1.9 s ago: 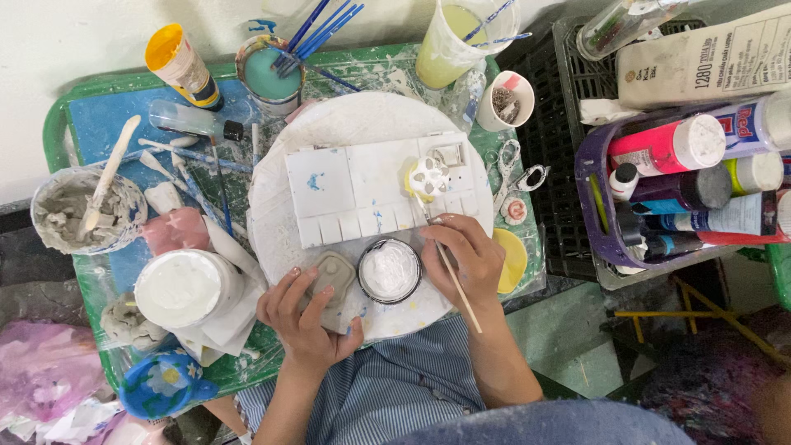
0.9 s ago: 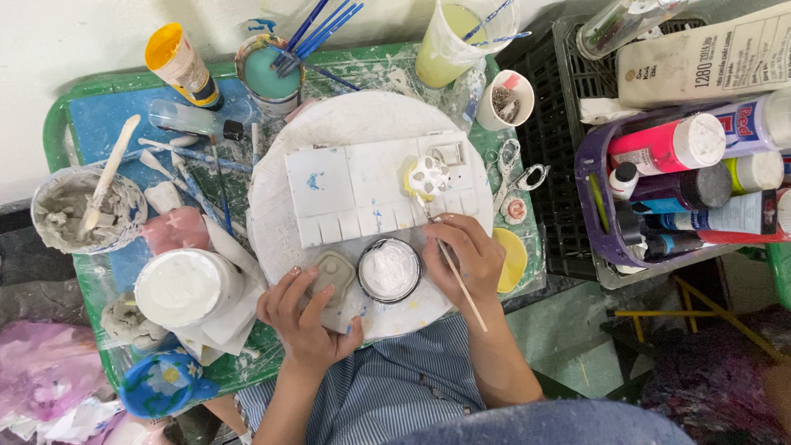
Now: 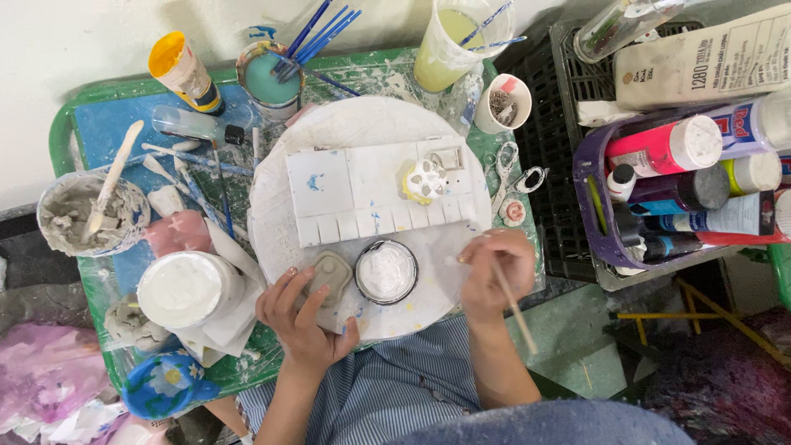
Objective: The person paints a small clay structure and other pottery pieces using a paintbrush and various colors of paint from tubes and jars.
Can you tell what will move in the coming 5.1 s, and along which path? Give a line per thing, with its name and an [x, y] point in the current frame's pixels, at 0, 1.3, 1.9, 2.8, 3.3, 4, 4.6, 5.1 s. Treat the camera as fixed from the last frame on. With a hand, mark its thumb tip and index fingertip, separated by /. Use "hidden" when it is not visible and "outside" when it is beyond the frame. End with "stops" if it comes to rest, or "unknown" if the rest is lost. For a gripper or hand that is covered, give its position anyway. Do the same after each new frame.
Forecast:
wooden-handled paintbrush: [507, 290] [478, 229] [482, 216] [536, 207] [526, 226] [489, 215] [526, 223] [490, 240]
small yellow and white clay structure: [423, 182] [423, 182] [431, 180] [476, 186] [456, 222] [423, 228] [385, 205] [379, 205]
left hand: [350, 313]/[322, 291] [339, 303]/[315, 287] [341, 305]/[316, 287] [342, 305]/[316, 289] [405, 296]/[381, 246] [430, 278]/[388, 202] [404, 242]/[344, 190] [399, 241]/[338, 193]
right hand: [485, 238]/[488, 239] [429, 220]/[463, 190] [427, 212]/[471, 179] [484, 223]/[503, 180] [477, 265]/[477, 210] [458, 266]/[447, 205] [523, 202]/[491, 184] [481, 235]/[476, 230]

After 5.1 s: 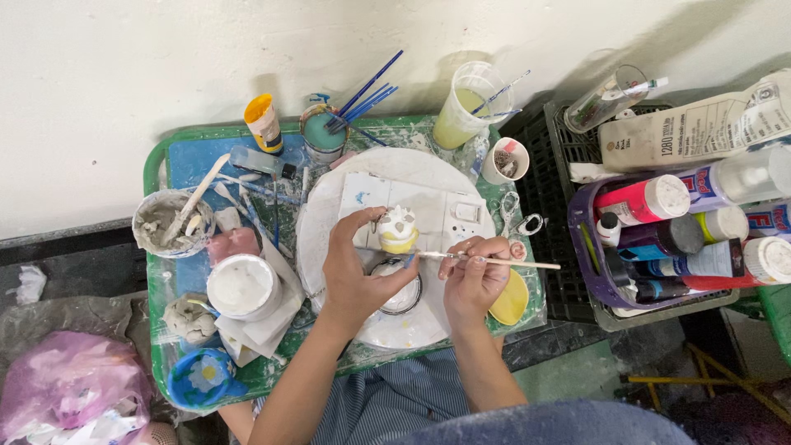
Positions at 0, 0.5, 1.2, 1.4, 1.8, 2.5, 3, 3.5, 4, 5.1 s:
wooden-handled paintbrush: [487, 261] [474, 299] [468, 293] [469, 294] [473, 294] [480, 293] [479, 305] [478, 305] [473, 310] [479, 303]
left hand: [412, 256]/[370, 211] [415, 260]/[379, 223] [413, 260]/[383, 228] stops
right hand: [479, 255]/[476, 254] [447, 278]/[465, 279] [439, 273]/[456, 273] [438, 271]/[455, 272] [444, 270]/[460, 273] [454, 271]/[470, 273] [451, 281]/[470, 285] [449, 279]/[470, 283] [441, 282]/[466, 286] [450, 279]/[467, 282]

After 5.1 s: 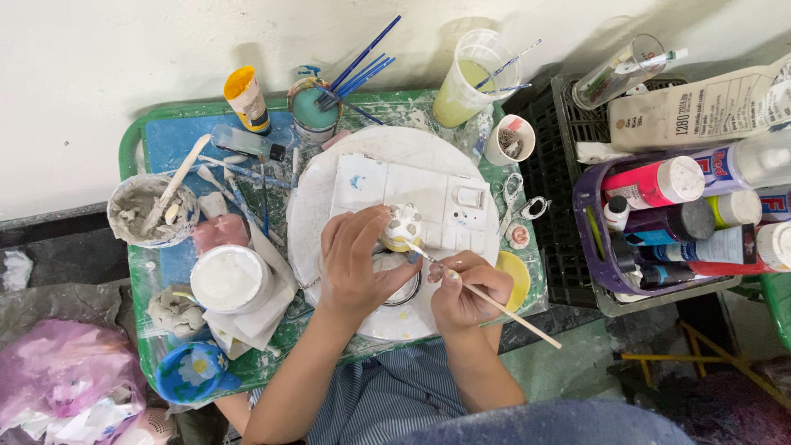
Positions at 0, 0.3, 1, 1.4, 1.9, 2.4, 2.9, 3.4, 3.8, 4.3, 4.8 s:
wooden-handled paintbrush: [482, 294] [485, 290] [492, 290] [527, 273] [546, 264] [521, 249] [529, 255] [530, 253] [526, 256] [525, 244] [545, 236]
left hand: [418, 253]/[381, 216] [417, 254]/[385, 221] [417, 247]/[388, 223] [419, 254]/[389, 223] [419, 254]/[388, 219] [418, 257]/[398, 226] [416, 256]/[398, 226] [417, 259]/[401, 228] [417, 259]/[404, 230] stops
right hand: [451, 269]/[469, 272] [455, 267]/[473, 268] [462, 262]/[476, 267] [511, 240]/[507, 237] [500, 235]/[484, 228] [462, 233]/[473, 230] [472, 230]/[479, 229] [476, 232]/[482, 230] [471, 235]/[477, 234] [471, 225]/[479, 223] [483, 212]/[493, 213]

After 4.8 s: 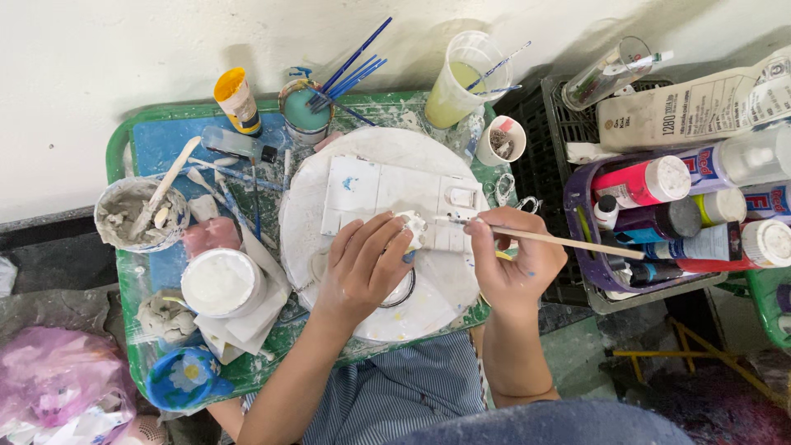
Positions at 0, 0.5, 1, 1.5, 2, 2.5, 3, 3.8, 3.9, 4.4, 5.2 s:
wooden-handled paintbrush: [539, 237] [523, 249] [532, 253] [505, 283] [525, 268] [498, 289] [496, 294] [527, 257] [522, 252] [525, 246] [542, 255]
small yellow and white clay structure: [413, 231] [413, 232] [411, 235] [411, 235] [412, 234] [413, 231] [413, 231] [409, 238] [409, 238] [412, 239] [414, 249]
left hand: [405, 255]/[404, 234] [409, 257]/[403, 236] [412, 260]/[401, 233] [411, 261]/[399, 232] [410, 258]/[405, 233] [405, 247]/[408, 237] [406, 249]/[408, 238] [416, 265]/[393, 226] [416, 263]/[390, 227] [418, 262]/[393, 229] [425, 279]/[393, 228]
right hand: [478, 214]/[487, 215] [466, 229]/[471, 226] [476, 233]/[482, 231] [455, 245]/[462, 245] [471, 239]/[478, 239] [448, 246]/[457, 247] [445, 250]/[454, 251] [483, 243]/[495, 240] [473, 238]/[484, 236] [470, 232]/[484, 228] [486, 237]/[502, 235]

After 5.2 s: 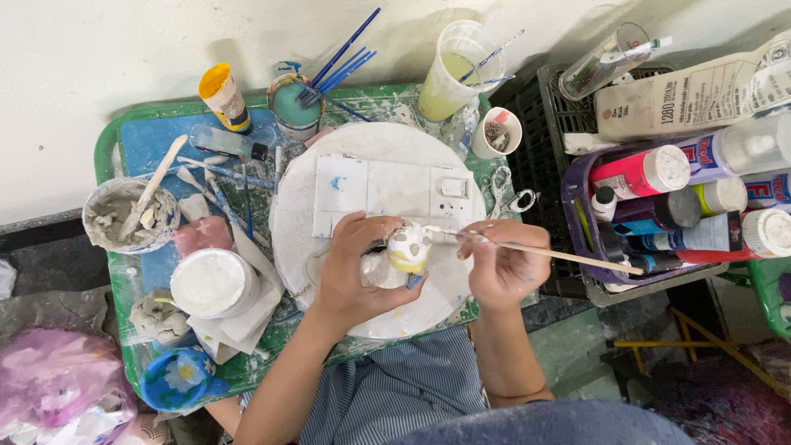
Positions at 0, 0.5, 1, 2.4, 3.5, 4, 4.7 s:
wooden-handled paintbrush: [539, 251] [535, 245] [535, 252] [540, 275] [543, 283] [548, 286] [541, 289]
small yellow and white clay structure: [409, 247] [415, 257] [418, 257] [420, 237] stops
left hand: [420, 277]/[386, 226] [423, 295]/[390, 223] [424, 288]/[398, 229] [407, 259]/[420, 251] [407, 259]/[418, 249] stops
right hand: [482, 233]/[498, 231] [492, 235]/[504, 234] [481, 241]/[496, 239] [485, 248]/[502, 249] [486, 251]/[496, 247] [493, 250]/[503, 248] [482, 244]/[483, 244]

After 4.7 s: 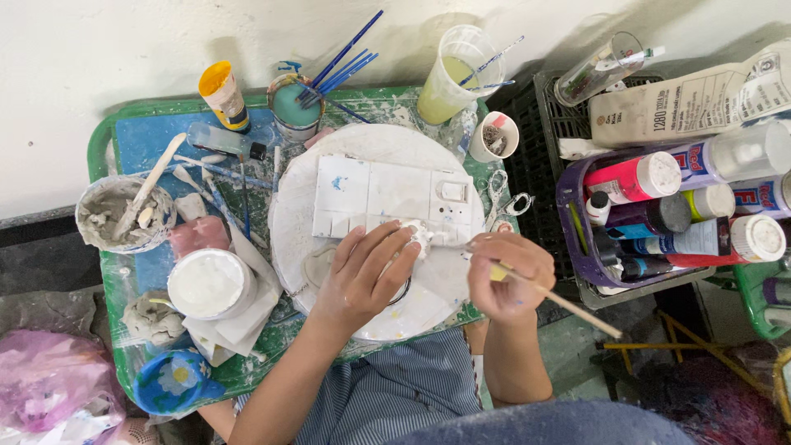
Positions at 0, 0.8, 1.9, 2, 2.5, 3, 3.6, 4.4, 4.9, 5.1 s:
wooden-handled paintbrush: [538, 288] [456, 259] [481, 258] [481, 255] [480, 256] [481, 250] [464, 233] [524, 242] [510, 222] [496, 209]
small yellow and white clay structure: [417, 237] [401, 238] [435, 244] [438, 242] [434, 242] [435, 228] [428, 211] stops
left hand: [402, 256]/[412, 246] [409, 268]/[380, 228] [418, 275]/[404, 225] [410, 268]/[407, 228] [407, 260]/[407, 245] [402, 248]/[386, 221] [420, 207]/[410, 178] [406, 210]/[400, 170] stops
right hand: [480, 244]/[480, 243] [411, 265]/[435, 232] [447, 261]/[462, 241] [447, 259]/[466, 242] [442, 259]/[463, 244] [446, 246]/[465, 233] [436, 232]/[448, 217] [469, 223]/[463, 227] [454, 212]/[452, 216] [444, 209]/[445, 213]

